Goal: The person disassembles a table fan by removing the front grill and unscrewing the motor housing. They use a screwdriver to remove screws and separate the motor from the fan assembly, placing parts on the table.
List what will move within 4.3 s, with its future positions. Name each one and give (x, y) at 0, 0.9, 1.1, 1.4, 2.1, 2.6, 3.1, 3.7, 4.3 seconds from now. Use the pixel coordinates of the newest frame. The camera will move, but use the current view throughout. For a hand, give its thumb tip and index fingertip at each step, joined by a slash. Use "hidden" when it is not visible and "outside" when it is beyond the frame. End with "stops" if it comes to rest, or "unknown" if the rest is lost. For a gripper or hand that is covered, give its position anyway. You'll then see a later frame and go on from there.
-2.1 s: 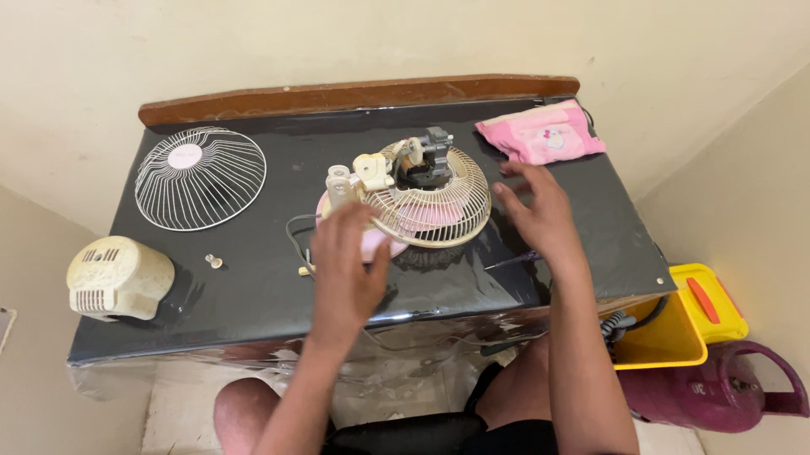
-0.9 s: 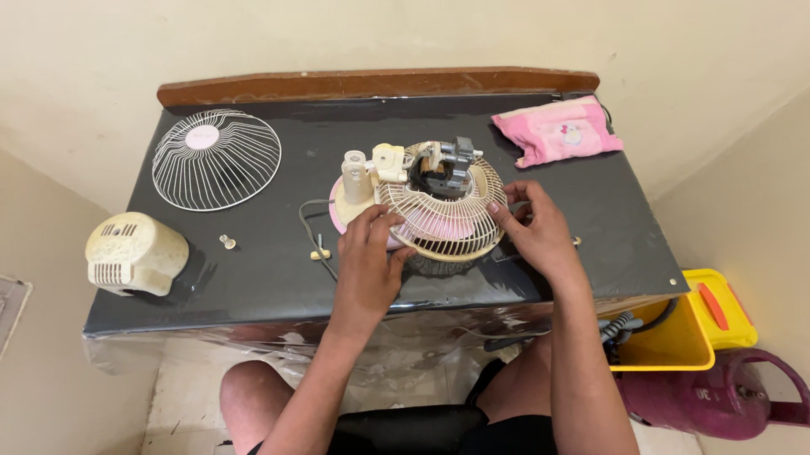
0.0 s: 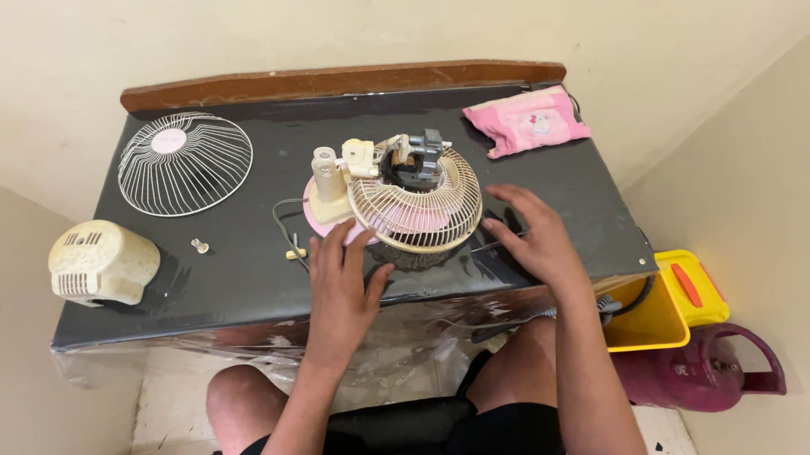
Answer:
table fan body with pink blades and exposed motor: (400, 193) (401, 191) (397, 192) (392, 195) (383, 202) (382, 202) (392, 188) stops
left hand: (390, 268)/(370, 229) (407, 254)/(360, 175) (382, 254)/(356, 170) (363, 257)/(351, 176) (329, 261)/(339, 198) (392, 282)/(343, 206) (375, 257)/(355, 179) (377, 255)/(357, 196) (379, 256)/(356, 196)
right hand: (486, 224)/(490, 188) (477, 204)/(454, 162) (471, 222)/(457, 177) (456, 244)/(450, 197) (442, 253)/(444, 203) (430, 261)/(441, 185) (427, 251)/(451, 190) stops

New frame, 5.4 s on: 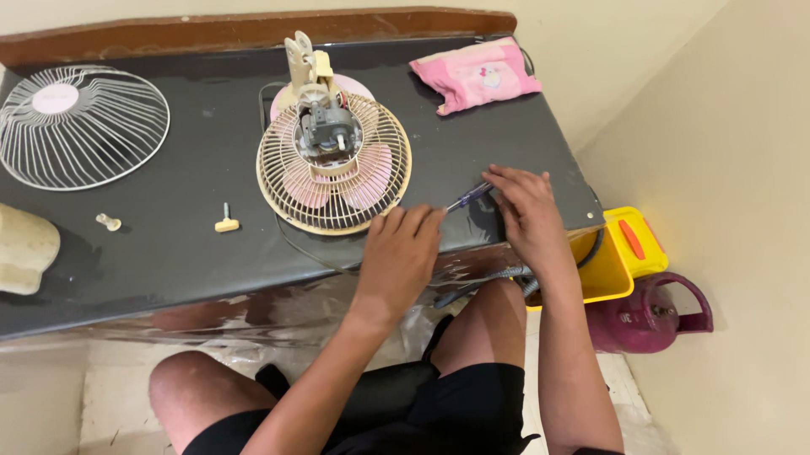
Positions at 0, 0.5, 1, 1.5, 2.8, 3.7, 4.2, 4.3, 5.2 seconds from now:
table fan body with pink blades and exposed motor: (330, 144) (330, 144) (330, 144) (330, 144) (352, 139) stops
purple-handled tester screwdriver: (466, 198) (469, 203) (410, 216) (343, 215) (394, 181) (399, 174) (402, 170) (403, 171) (400, 165)
left hand: (437, 236)/(441, 211) (431, 228)/(437, 216) (360, 209)/(361, 199) (291, 196)/(286, 176) (356, 138)/(345, 110) (355, 128)/(345, 107) (356, 133)/(347, 112) stops
right hand: (499, 201)/(485, 176) (490, 200)/(483, 187) (436, 234)/(434, 210) (360, 238)/(353, 214) (400, 206)/(403, 183) (403, 198)/(407, 174) (409, 190)/(413, 174) stops

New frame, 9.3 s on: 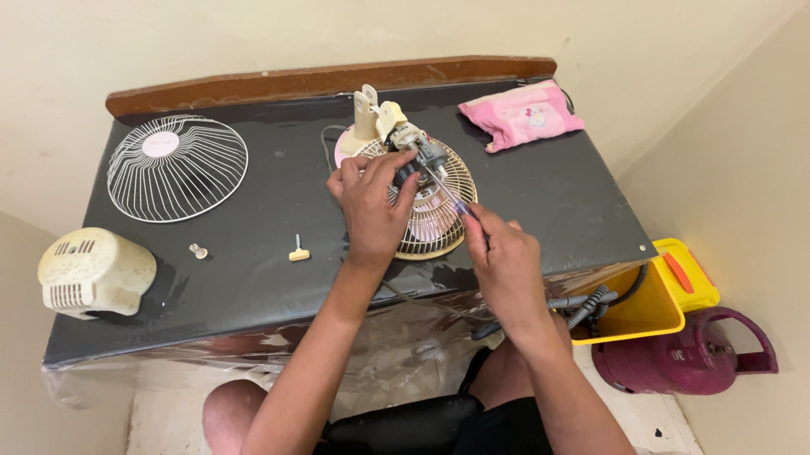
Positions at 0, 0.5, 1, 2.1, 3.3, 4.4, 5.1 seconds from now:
right hand: (464, 221)/(466, 205) (470, 216)/(457, 206) (454, 225)/(457, 204) (492, 225)/(484, 200) (483, 237)/(498, 221) stops

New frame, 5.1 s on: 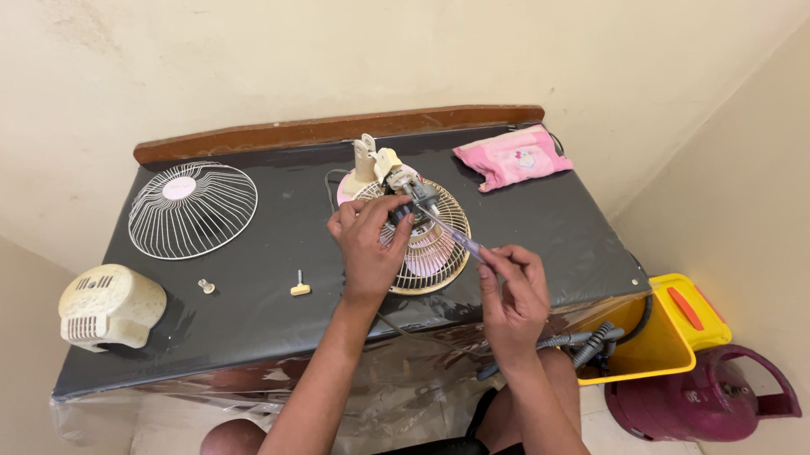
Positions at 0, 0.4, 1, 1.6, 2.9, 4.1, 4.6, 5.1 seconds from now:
right hand: (482, 269)/(485, 253) (481, 268)/(491, 254) (483, 265)/(488, 254) (482, 268)/(487, 252) (486, 262)/(503, 240) (493, 261)/(503, 255) stops

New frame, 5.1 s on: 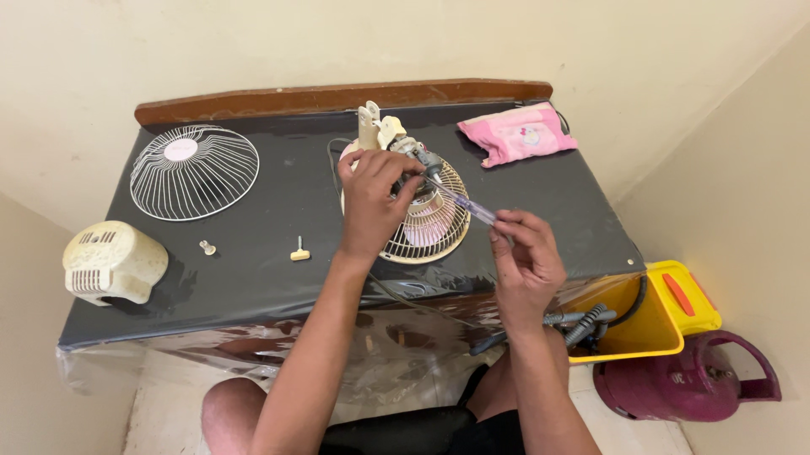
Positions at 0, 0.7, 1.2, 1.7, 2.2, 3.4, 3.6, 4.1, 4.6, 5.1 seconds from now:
purple-handled tester screwdriver: (468, 205) (466, 205) (469, 206) (470, 207) (468, 217) (288, 247) (267, 248) (253, 263) (250, 264) (245, 270)
small metal screw: hidden hidden hidden hidden (417, 193) (229, 263) (203, 273) (200, 280) (196, 279) (203, 274)
left hand: (423, 179)/(419, 171) (423, 179)/(419, 174) (422, 180)/(421, 173) (424, 181)/(419, 174) (414, 195)/(408, 188) (230, 270)/(221, 263) (212, 275)/(197, 270) (213, 284)/(199, 278) (199, 282)/(194, 279) (205, 278)/(201, 274)
right hand: (494, 233)/(499, 224) (492, 234)/(501, 220) (494, 232)/(499, 220) (494, 234)/(501, 226) (495, 240)/(501, 229) (319, 243)/(321, 231) (292, 247)/(296, 237) (275, 263)/(279, 254) (276, 263)/(283, 254) (267, 274)/(266, 260)

